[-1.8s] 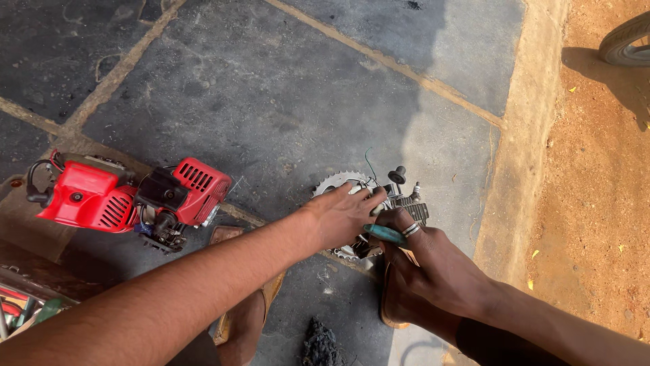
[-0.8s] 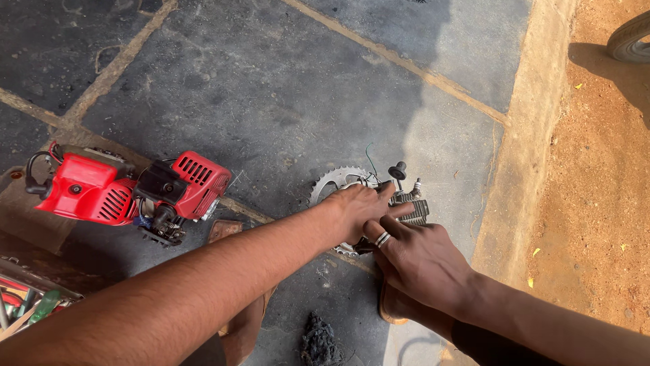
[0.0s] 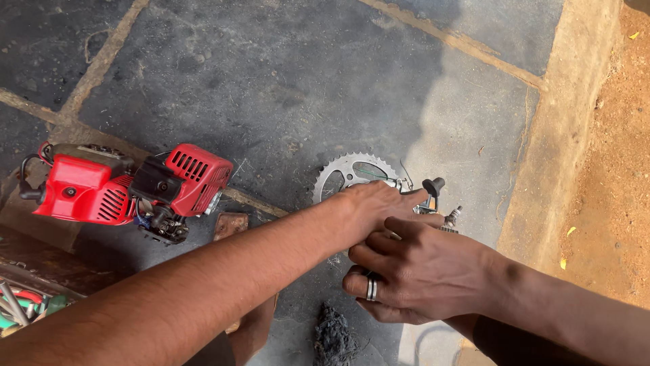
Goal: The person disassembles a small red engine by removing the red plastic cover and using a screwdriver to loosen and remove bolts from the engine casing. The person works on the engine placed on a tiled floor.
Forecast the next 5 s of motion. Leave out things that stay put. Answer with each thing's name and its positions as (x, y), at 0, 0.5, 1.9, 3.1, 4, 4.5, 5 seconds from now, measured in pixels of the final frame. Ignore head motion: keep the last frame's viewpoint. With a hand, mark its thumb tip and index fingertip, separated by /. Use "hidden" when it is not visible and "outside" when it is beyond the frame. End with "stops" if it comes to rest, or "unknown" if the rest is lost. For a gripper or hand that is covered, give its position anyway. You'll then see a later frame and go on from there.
bare metal engine block: (406, 216) (364, 193) (353, 188) (349, 187) stops
teal T-handle screwdriver: hidden (382, 243) (380, 216) (368, 218) (376, 226) (376, 226) (372, 213)
black metal bracket plate: hidden hidden (391, 214) (391, 214) (391, 214) (391, 214) (395, 200)
left hand: (386, 224)/(433, 222) (331, 224)/(369, 169) (379, 242)/(363, 222) (383, 244)/(357, 219) (376, 239)/(360, 228) (373, 235)/(363, 231) (371, 238)/(372, 229)
right hand: (366, 299)/(371, 273) (379, 253)/(387, 196) (403, 281)/(389, 223) (389, 225)/(371, 189) (384, 225)/(386, 202) (400, 216)/(395, 182) (403, 222)/(413, 200)

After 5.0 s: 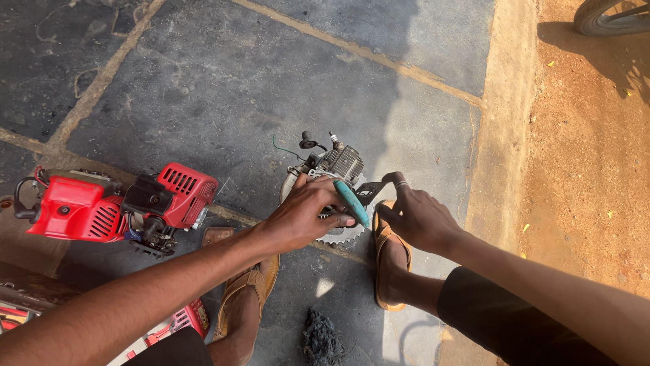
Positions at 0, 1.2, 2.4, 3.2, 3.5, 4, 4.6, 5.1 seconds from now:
bare metal engine block: (328, 180) (325, 185) (322, 187) (319, 186) (317, 186) (317, 186) (315, 191) (315, 191)
teal T-handle screwdriver: (351, 204) (357, 209) (359, 206) (358, 203) (356, 204) (355, 208) (373, 215) (365, 214)
right hand: (379, 212)/(386, 194) (382, 230)/(377, 213) (380, 231)/(373, 207) (381, 231)/(371, 202) (381, 230)/(376, 207) (379, 231)/(371, 207) (381, 230)/(371, 212) (380, 232)/(367, 212)

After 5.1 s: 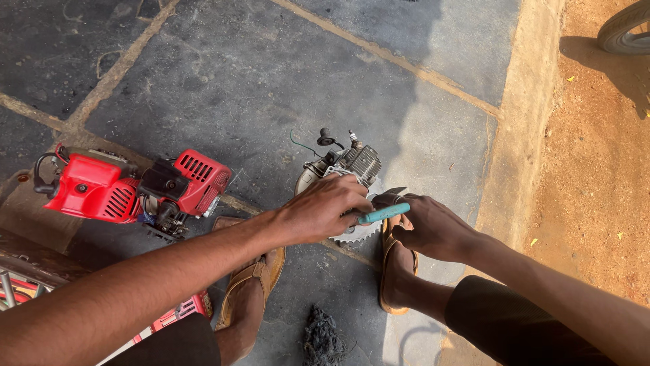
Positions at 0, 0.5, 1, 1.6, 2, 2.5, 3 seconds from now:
teal T-handle screwdriver: (383, 213) (366, 215) (393, 190) (422, 163) (410, 145) (412, 127) (372, 101)
black metal bracket plate: (388, 197) (392, 191) (405, 189) (417, 156) (391, 180) (389, 183) (375, 194)
left hand: (367, 229)/(366, 222) (373, 229)/(356, 226) (391, 208)/(385, 202) (400, 185)/(394, 177) (381, 179)/(385, 177) (366, 168)/(388, 143) (340, 148)/(352, 119)
right hand: (396, 232)/(384, 211) (398, 228)/(383, 202) (403, 213)/(392, 196) (426, 188)/(412, 172) (428, 188)/(406, 170) (426, 192)/(401, 168) (410, 201)/(381, 180)

